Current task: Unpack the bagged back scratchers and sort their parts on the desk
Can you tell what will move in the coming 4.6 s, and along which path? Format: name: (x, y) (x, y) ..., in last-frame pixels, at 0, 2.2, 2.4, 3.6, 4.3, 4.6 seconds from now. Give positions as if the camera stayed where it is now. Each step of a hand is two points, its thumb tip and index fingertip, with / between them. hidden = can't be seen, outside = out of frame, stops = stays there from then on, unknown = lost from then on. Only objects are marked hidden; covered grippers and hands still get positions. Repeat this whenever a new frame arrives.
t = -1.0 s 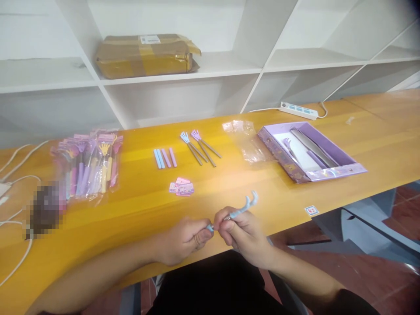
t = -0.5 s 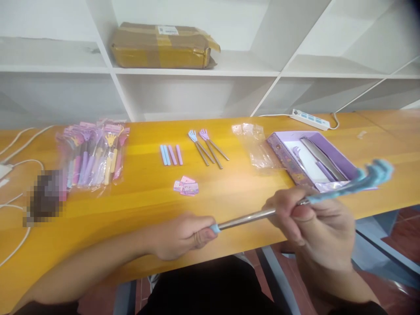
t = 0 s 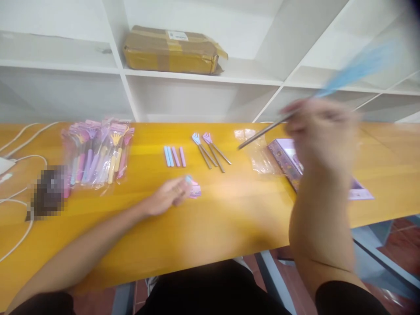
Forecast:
blue claw with metal rod: (314, 99) (200, 144) (204, 147) stops
blue handle sleeve: (188, 180) (150, 155) (156, 152) (164, 153) stops
left hand: (185, 181)/(180, 196) (158, 163)/(153, 148) (164, 166)/(159, 146) (75, 143)/(74, 139) (72, 155)/(67, 157) (69, 156)/(63, 163)
right hand: (292, 105)/(266, 123) (203, 147)/(203, 145) unknown

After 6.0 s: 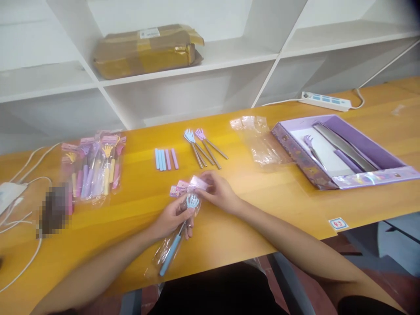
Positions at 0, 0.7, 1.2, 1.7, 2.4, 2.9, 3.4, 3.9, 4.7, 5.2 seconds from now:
blue claw with metal rod: (190, 208) (194, 211) (194, 212) (195, 213) (194, 212) (198, 221) (217, 188) (205, 200) (204, 190) (216, 204)
blue handle sleeve: (170, 255) (169, 255) (168, 254) (166, 253) (166, 250) (160, 254) (191, 219) (189, 220) (189, 214) (196, 228)
clear plastic bag: (178, 232) (175, 239) (175, 239) (173, 239) (174, 236) (179, 236) (216, 182) (237, 167) (257, 145) (257, 144)
pink paper label: (199, 183) (199, 189) (197, 189) (206, 191) (204, 190) (201, 184) (185, 195) stops
left hand: (195, 210)/(197, 197) (199, 218)/(202, 202) (198, 219)/(197, 195) (199, 219)/(199, 197) (197, 218)/(198, 196) (201, 229)/(208, 215) (193, 234)/(200, 229) (195, 226)/(195, 232) (193, 216)/(199, 223) (198, 230)/(204, 239)
right hand: (195, 192)/(199, 182) (203, 188)/(204, 189) (202, 195)/(200, 191) (213, 182)/(216, 182) (211, 183)/(208, 185) (205, 174)/(208, 178) (221, 173)/(221, 182) (255, 141)/(258, 142) (242, 129)/(247, 131) (196, 223)/(196, 234)

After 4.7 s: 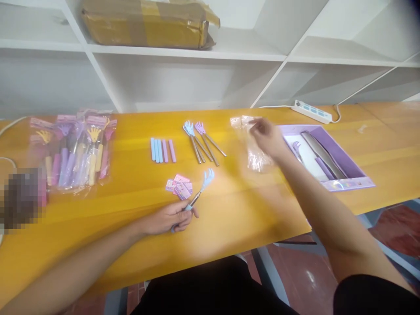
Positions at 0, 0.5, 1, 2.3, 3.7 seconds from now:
blue claw with metal rod: (203, 186) (218, 201) hidden (186, 134) (190, 144)
blue handle sleeve: (187, 209) (196, 226) (205, 233) (193, 227) (146, 146)
left hand: (192, 212)/(196, 218) (199, 226)/(201, 235) (205, 240)/(195, 249) (197, 231)/(187, 237) (143, 144)/(139, 137)
right hand: (246, 126)/(250, 129) (200, 221)/(196, 231) unknown

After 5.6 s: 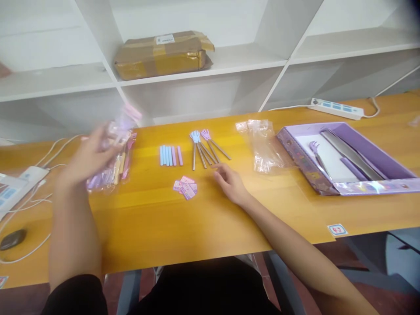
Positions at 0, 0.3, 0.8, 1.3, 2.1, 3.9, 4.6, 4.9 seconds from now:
purple claw with metal rod: hidden (192, 196) (195, 205) (194, 204) (199, 208) (223, 189) (218, 182) (212, 177)
purple handle sleeve: hidden (164, 233) (169, 244) (169, 241) (167, 240) (199, 208) (199, 204) (199, 199)
clear plastic bag: hidden (177, 213) (179, 225) (179, 222) (184, 221) (267, 145) (267, 150) (256, 150)
pink paper label: hidden (202, 178) (199, 184) (202, 182) (217, 171) (190, 184) stops
right hand: (214, 173)/(212, 169) (207, 178)/(205, 172) (204, 185)/(202, 185) (203, 186)/(204, 172) (217, 167)/(217, 172) (271, 131)/(276, 125) (253, 126)/(252, 116) (205, 190)/(201, 188)

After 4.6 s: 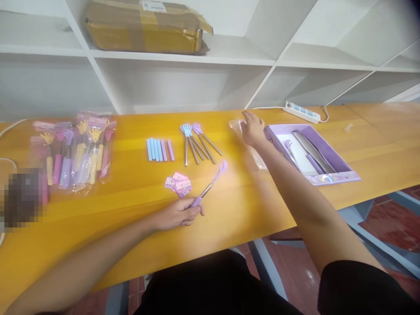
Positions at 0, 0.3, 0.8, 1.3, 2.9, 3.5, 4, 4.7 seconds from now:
purple claw with metal rod: (215, 179) (209, 174) (225, 185) (249, 167) hidden (200, 136) (201, 138) (204, 139)
purple handle sleeve: (196, 203) (196, 198) (206, 213) (202, 225) (215, 243) (202, 224) (192, 206) (174, 190)
left hand: (200, 209)/(200, 216) (197, 200)/(198, 212) (205, 218)/(197, 229) (205, 232)/(196, 243) (217, 246)/(208, 257) (205, 227)/(196, 235) (195, 206)/(195, 214) (182, 190)/(187, 192)
right hand: (243, 123)/(241, 114) (205, 188)/(198, 187) (213, 201)/(208, 212) (241, 171)/(239, 189) unknown

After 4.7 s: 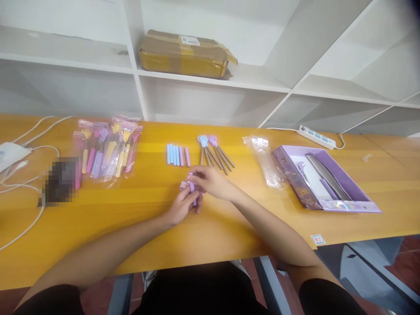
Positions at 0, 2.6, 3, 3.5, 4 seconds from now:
purple handle sleeve: (192, 190) (189, 156) stops
bagged purple back scratcher: hidden hidden (207, 220) (225, 226) (213, 232)
right hand: (188, 172)/(191, 177) (239, 180)/(234, 173) (223, 192)/(221, 184) (224, 190)/(221, 189) (221, 196)/(219, 187)

